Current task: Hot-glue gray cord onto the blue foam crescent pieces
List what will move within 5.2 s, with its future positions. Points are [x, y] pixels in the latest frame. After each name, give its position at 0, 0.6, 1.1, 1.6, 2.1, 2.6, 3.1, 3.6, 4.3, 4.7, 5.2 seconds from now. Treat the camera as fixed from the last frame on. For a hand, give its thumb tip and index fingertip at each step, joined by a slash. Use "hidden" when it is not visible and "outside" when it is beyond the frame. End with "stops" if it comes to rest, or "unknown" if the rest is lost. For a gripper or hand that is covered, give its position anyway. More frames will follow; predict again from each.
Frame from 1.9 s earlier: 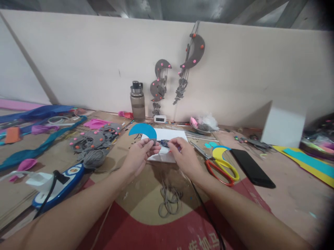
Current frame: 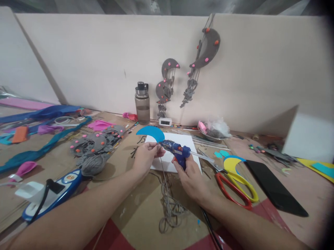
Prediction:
blue foam crescent: [153, 131] [154, 132] [152, 131] [149, 131] [152, 129] [152, 129] [154, 132] [156, 131] [170, 135] [173, 138] [175, 141]
blue hot glue gun: [176, 150] [177, 152] [178, 151] [180, 151] [182, 150] [194, 156] stops
loose gray cord: [170, 207] [171, 210] [171, 208] [170, 204] [173, 212] [174, 214] [175, 206] [177, 203] stops
left hand: [162, 144]/[161, 146] [164, 146]/[161, 148] [162, 146]/[160, 146] [159, 143]/[157, 143] [160, 144]/[159, 145] [159, 145]/[159, 145] [163, 147]/[162, 148] [164, 147]/[164, 148] [169, 152]/[165, 149] [165, 150]/[163, 149] [168, 151]/[166, 152]

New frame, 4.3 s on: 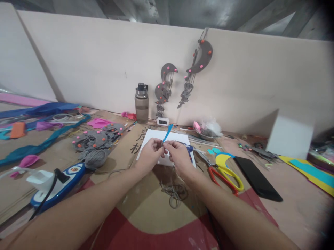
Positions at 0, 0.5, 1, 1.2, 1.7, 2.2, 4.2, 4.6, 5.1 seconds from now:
blue foam crescent: [168, 132] [171, 134] [173, 138] [170, 135] [161, 129] [162, 131] stops
blue hot glue gun: [189, 149] [189, 149] [189, 149] [189, 149] [179, 147] [187, 139] [175, 131] [173, 135] [172, 137]
loose gray cord: [174, 191] [175, 191] [174, 192] [174, 190] [170, 180] stops
left hand: [167, 146]/[163, 144] [164, 145]/[161, 144] [166, 146]/[165, 148] [163, 143]/[162, 146] [156, 139]/[156, 142] [157, 140]/[157, 143] [158, 140]/[158, 144] stops
right hand: [165, 144]/[165, 146] [166, 145]/[167, 145] [167, 147]/[167, 148] [165, 147]/[165, 150] [180, 142]/[184, 143] [186, 147]/[189, 148] [179, 141]/[178, 133] [176, 144]/[174, 134] [175, 146]/[174, 139]

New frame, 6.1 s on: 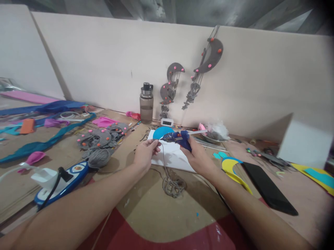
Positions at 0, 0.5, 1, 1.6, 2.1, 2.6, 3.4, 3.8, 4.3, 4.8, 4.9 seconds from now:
blue foam crescent: [163, 131] [166, 129] [181, 136] [183, 138] [182, 138] [180, 143] [162, 134] [159, 130] [155, 127] stops
blue hot glue gun: [178, 138] [177, 144] hidden hidden hidden [179, 144] [179, 144] [179, 144] [179, 147] [191, 129] [186, 132]
loose gray cord: [173, 185] [173, 185] [175, 186] [175, 186] [175, 186] [174, 186] [175, 184] [177, 183] [176, 178] [177, 176] [178, 176]
left hand: [160, 141]/[160, 144] [161, 139]/[161, 142] [172, 144]/[170, 147] [172, 146]/[172, 148] [170, 145]/[174, 152] [173, 150]/[174, 157] [171, 147]/[171, 150] [168, 143]/[166, 146] [163, 141]/[160, 144] stops
right hand: [183, 148]/[181, 137] [183, 148]/[186, 149] [175, 147]/[176, 149] [179, 145]/[178, 149] [178, 146]/[177, 148] [176, 148]/[173, 147] [178, 148]/[177, 148] [174, 154]/[172, 158] [182, 154]/[188, 153] [189, 143]/[190, 135] [185, 147]/[185, 137]

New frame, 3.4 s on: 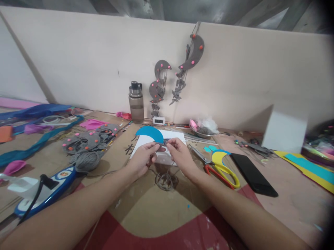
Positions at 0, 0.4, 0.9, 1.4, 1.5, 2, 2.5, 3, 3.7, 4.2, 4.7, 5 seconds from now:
blue foam crescent: [151, 132] [148, 129] [144, 125] [144, 127] [145, 127] [142, 127] [143, 127] [141, 127] [138, 125] [148, 126] [152, 127] [153, 128]
blue hot glue gun: [166, 141] [166, 141] [169, 144] [178, 126] [173, 129] [164, 136] [163, 138] [163, 138] [170, 137] [169, 141] [174, 142] [174, 142]
loose gray cord: [166, 181] [167, 179] [167, 175] [168, 173] [169, 173] [171, 173] [171, 173] [170, 175] [168, 174] [170, 174] [172, 175] [172, 176]
left hand: [160, 145]/[161, 147] [157, 141]/[156, 144] [152, 139]/[150, 143] [152, 140]/[151, 144] [152, 140]/[151, 144] [151, 140]/[150, 144] [152, 141]/[150, 145] [150, 140]/[149, 144] [148, 137]/[148, 141] [156, 142]/[157, 143] [158, 144]/[159, 145] [160, 145]/[160, 147]
right hand: [168, 145]/[167, 145] [164, 151]/[163, 155] [174, 150]/[179, 149] [178, 140]/[180, 131] [174, 143]/[174, 133] [167, 147]/[166, 141] [167, 148]/[166, 142] [168, 149]/[167, 143] [172, 145]/[174, 142] [171, 144]/[174, 141] [165, 145]/[165, 149] [167, 144]/[168, 148]

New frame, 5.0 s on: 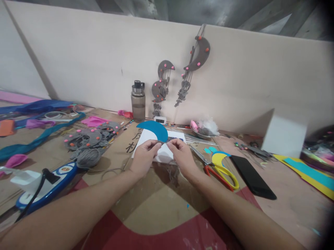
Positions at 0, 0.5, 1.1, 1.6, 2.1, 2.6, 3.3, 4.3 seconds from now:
blue foam crescent: [156, 127] [158, 129] [158, 134] [173, 136] [170, 132] [174, 136] [175, 136] [158, 130]

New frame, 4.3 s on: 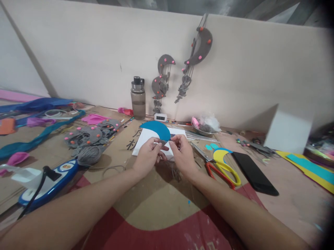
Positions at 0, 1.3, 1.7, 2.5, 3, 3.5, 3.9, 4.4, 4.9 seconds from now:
blue foam crescent: [158, 127] [165, 133] [171, 135] [173, 134] [177, 134] [160, 129] stops
left hand: [165, 143]/[164, 143] [167, 147]/[165, 146] [164, 144]/[162, 147] [164, 144]/[164, 145] [169, 150]/[163, 145] [165, 144]/[161, 143] stops
right hand: [172, 143]/[172, 141] [168, 144]/[166, 146] [169, 143]/[169, 145] [169, 142]/[169, 146] [170, 142]/[169, 146] [168, 144]/[167, 145] [169, 143]/[168, 145] stops

